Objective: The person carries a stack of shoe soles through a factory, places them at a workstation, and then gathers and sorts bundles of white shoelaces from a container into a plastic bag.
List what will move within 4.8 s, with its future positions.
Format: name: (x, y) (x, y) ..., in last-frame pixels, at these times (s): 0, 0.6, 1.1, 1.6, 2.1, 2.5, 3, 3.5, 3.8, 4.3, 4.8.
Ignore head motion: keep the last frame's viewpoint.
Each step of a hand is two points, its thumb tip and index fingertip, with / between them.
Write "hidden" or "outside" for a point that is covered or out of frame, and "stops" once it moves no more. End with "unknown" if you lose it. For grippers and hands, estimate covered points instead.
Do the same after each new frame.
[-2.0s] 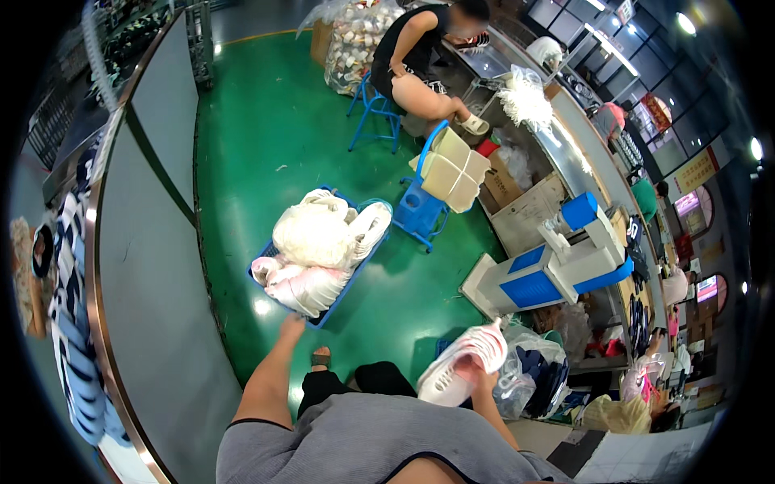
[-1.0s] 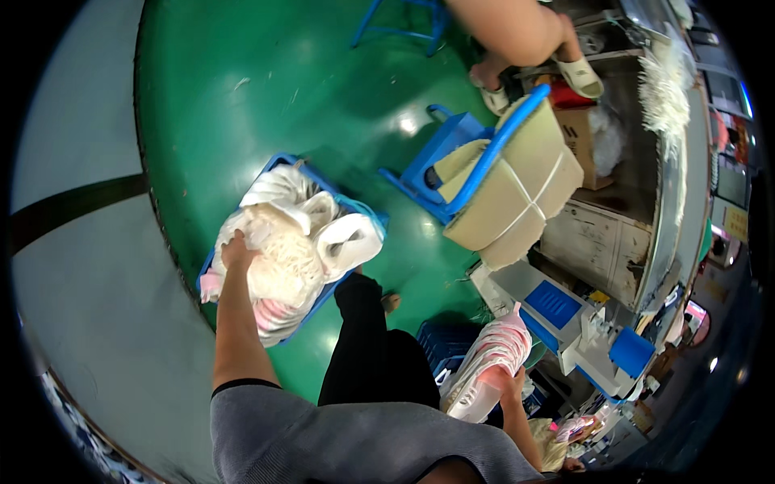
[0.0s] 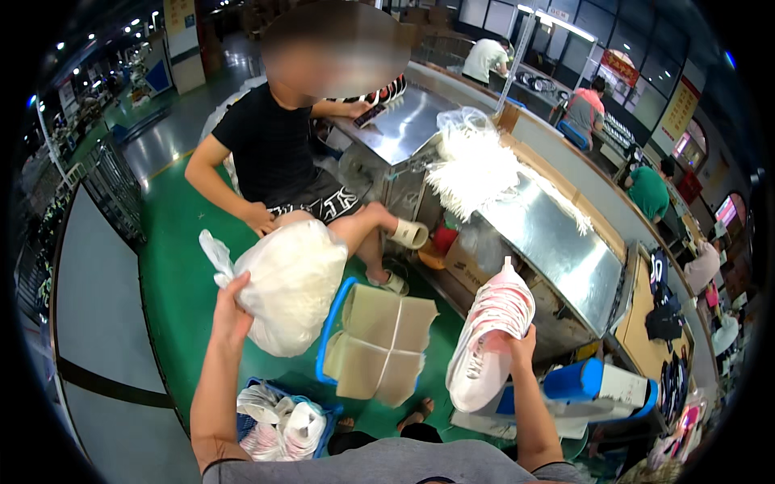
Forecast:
stack of pink and white shoe uppers: (490, 339) (568, 271) (579, 268) (581, 278) (586, 265) (590, 217) stops
full knotted white plastic bag: (288, 286) (384, 247) (399, 134) (403, 128) stops
white shoelace bundle with splayed ends: (472, 175) (472, 175) (472, 175) (472, 175) (464, 186) (485, 180) (478, 194) (471, 171) (463, 169) (462, 170) (462, 159)
tied white shoelace bundle: hidden hidden hidden hidden hidden hidden hidden (498, 192) (492, 195) (505, 165) (499, 167)
left hand: (245, 275)/(253, 266) (352, 178)/(355, 178) (383, 88)/(380, 91) (466, 135)/(463, 123) (513, 178)/(499, 157) (501, 159)/(496, 152) (498, 173)/(486, 165) (482, 152)/(477, 154) (476, 150)/(473, 153) (473, 149)/(470, 151) (470, 149)/(468, 145)
right hand: (504, 332)/(521, 319) (565, 264)/(577, 258) (581, 271)/(590, 271) (587, 280)/(595, 278) (600, 266)/(608, 268) (582, 207)/(583, 205) (506, 187)/(507, 192) (508, 174)/(510, 179) (500, 177)/(503, 177) (510, 163)/(516, 149) (515, 168)/(517, 157)

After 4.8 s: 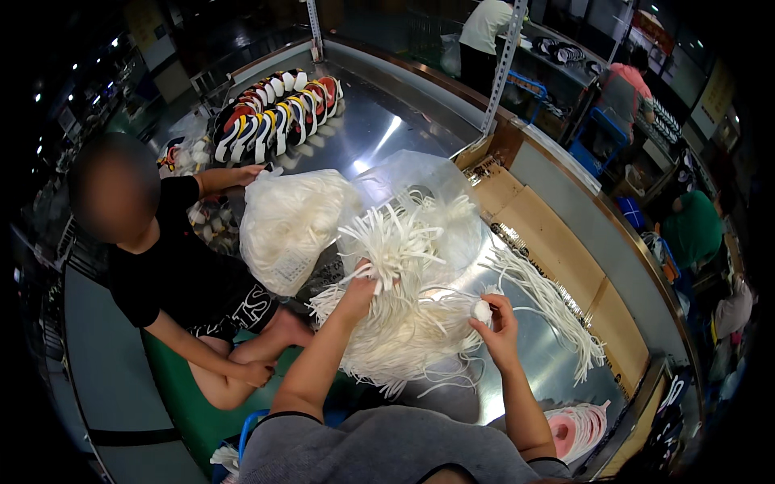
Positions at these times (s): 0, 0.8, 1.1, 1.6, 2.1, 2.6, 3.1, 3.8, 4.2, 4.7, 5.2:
white shoelace bundle with splayed ends: (390, 272) (387, 290) (340, 302) (266, 359) (268, 390) (285, 378) (292, 369) (294, 358) (299, 348) (307, 362) (421, 348)
tied white shoelace bundle: (436, 327) (402, 340) (358, 338) (269, 360) (225, 358) (240, 366) (234, 349) (225, 327) (220, 316) (244, 276) (306, 245)
slim tied white shoelace bundle: hidden hidden hidden hidden hidden hidden (268, 306) (237, 295) stops
left hand: (388, 280)/(390, 265) (380, 298)/(384, 279) (317, 289)/(333, 281) (241, 360)/(250, 358) (250, 401)/(253, 388) (271, 395)/(277, 378) (279, 381)/(286, 365) (288, 375)/(284, 355) (290, 366)/(288, 350) (309, 371)/(314, 355) (422, 367)/(432, 347)
right hand: (472, 323)/(483, 300) (403, 301)/(408, 270) (370, 300)/(382, 266) (287, 295)/(291, 271) (244, 302)/(247, 278) (247, 302)/(248, 280) (239, 316)/(229, 287) (230, 272)/(235, 263) (234, 261)/(239, 252) (246, 222)/(251, 212) (286, 159)/(294, 146)

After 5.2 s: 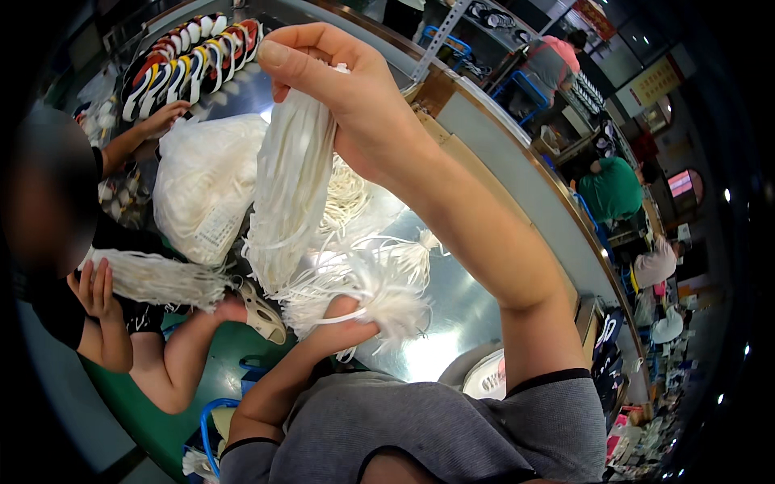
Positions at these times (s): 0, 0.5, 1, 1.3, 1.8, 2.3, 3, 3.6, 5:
full knotted white plastic bag: (208, 184) (208, 184) (208, 184) (208, 184) (208, 184) (208, 184) (208, 184) (237, 157) (387, 63)
white shoelace bundle with splayed ends: (369, 302) (372, 281) (366, 278) (365, 283) (153, 281) (335, 164) (370, 188) (357, 207) (373, 282)
tied white shoelace bundle: (291, 181) (562, 168) (600, 290) (606, 334) (395, 253) (447, 222) (447, 222) (212, 244) (318, 68)
clear plastic bag with loose laces: (351, 196) (351, 196) (351, 196) (351, 196) (335, 168) (426, 139) (423, 180) (383, 183) (446, 315)
left hand: (385, 322)/(391, 299) (399, 303)/(399, 285) (404, 272)/(401, 252) (357, 281)/(352, 259) (164, 244)/(145, 228) (368, 185)/(367, 161) (377, 180)/(375, 146) (201, 156)/(202, 146) outside
right hand: (267, 60)/(268, 51) (695, 140)/(669, 96) unknown

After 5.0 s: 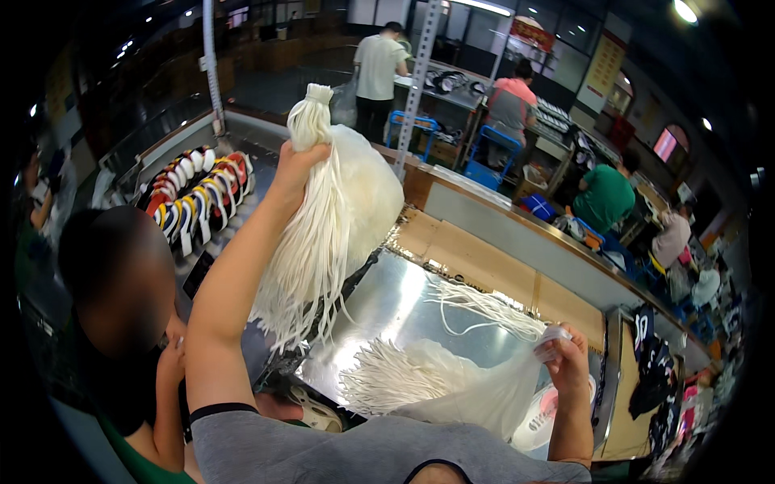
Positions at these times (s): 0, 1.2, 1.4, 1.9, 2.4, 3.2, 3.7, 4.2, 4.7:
full knotted white plastic bag: (361, 194) (415, 231) stops
white shoelace bundle with splayed ends: (400, 378) (421, 382) (439, 398) outside outside outside outside outside outside
tied white shoelace bundle: (309, 224) (242, 363) (250, 412) (283, 397) (337, 352) stops
clear plastic bag with loose laces: (466, 385) (469, 363) (498, 373) (603, 471) outside outside outside outside (404, 481)
left hand: (326, 150)/(327, 134) (238, 365)/(243, 345) (239, 424)/(239, 410) (292, 413)/(288, 401) (477, 428)/(480, 403) (370, 455)/(364, 440) (313, 459)/(316, 458) outside (345, 476)/(343, 468)
right hand: (563, 342)/(557, 347) (606, 305)/(592, 289) (672, 314)/(658, 296) unknown

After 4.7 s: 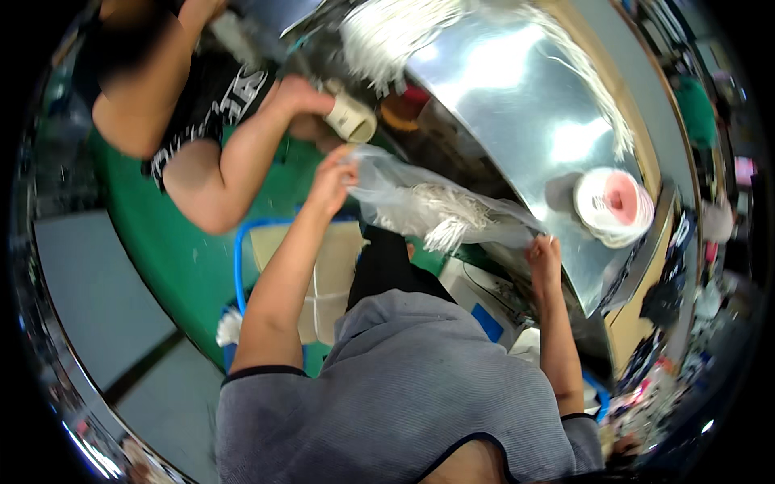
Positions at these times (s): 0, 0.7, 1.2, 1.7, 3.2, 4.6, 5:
stack of pink and white shoe uppers: (613, 206) (613, 206) (613, 206) (613, 206) (604, 258) (438, 329) (448, 318)
clear plastic bag with loose laces: (430, 206) (401, 219) (451, 175) hidden hidden hidden hidden
left hand: (360, 171)/(362, 161) (462, 278)/(466, 243) (474, 202)/(465, 175) (469, 194)/(465, 185) (482, 224)/(473, 224) (452, 318)/(458, 295) (508, 306)/(525, 296)
right hand: (538, 241)/(540, 246) (468, 237)/(464, 230) (471, 230)/(474, 204) (484, 231)/(496, 211) (585, 280)/(602, 287) (426, 313)/(445, 319) (426, 315)/(445, 322)

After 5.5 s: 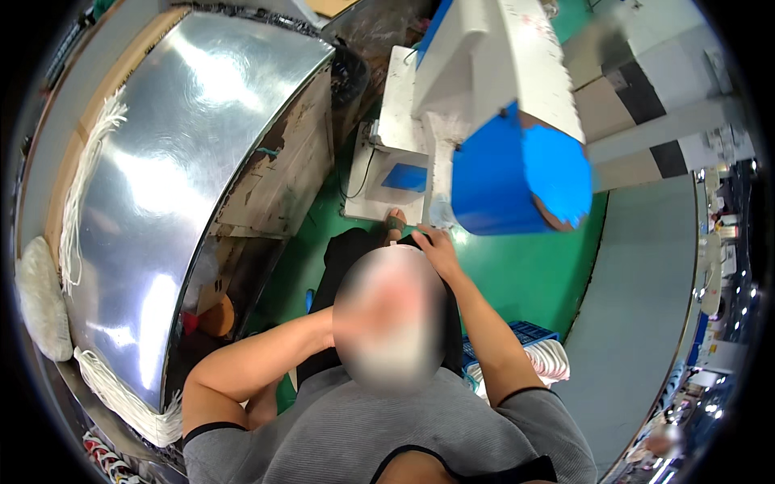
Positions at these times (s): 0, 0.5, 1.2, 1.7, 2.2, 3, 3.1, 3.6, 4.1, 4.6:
stack of pink and white shoe uppers: (390, 309) (408, 322) (473, 352) (473, 352) (473, 352) (473, 352) (473, 352) (395, 292) (450, 295) (480, 364)
pink and white shoe upper: hidden hidden (350, 255) (383, 211) (360, 197) (380, 216) (385, 230) (305, 216) (169, 146) (150, 160)
pink and white shoe upper: hidden hidden hidden (416, 276) (416, 274) (398, 233) (386, 247) (336, 220) (179, 138) (164, 142)
pink and white shoe upper: hidden hidden hidden hidden hidden hidden hidden hidden (429, 266) (387, 270)
left hand: (395, 290)/(407, 305) (421, 279)/(417, 285) (367, 241)/(368, 234) (425, 228)/(418, 221) (389, 185)/(393, 182) (416, 214)/(414, 202) (407, 202)/(412, 199) (374, 236)/(353, 199) (225, 155)/(195, 146) (440, 251)/(440, 248)
right hand: (414, 235)/(411, 235) (412, 262)/(414, 257) (428, 246)/(419, 240) (448, 231)/(440, 233) (467, 227)/(463, 226) (444, 209)/(442, 215) (446, 202)/(442, 210) (390, 267)/(384, 234) (452, 258)/(469, 239) (470, 274)/(492, 242)

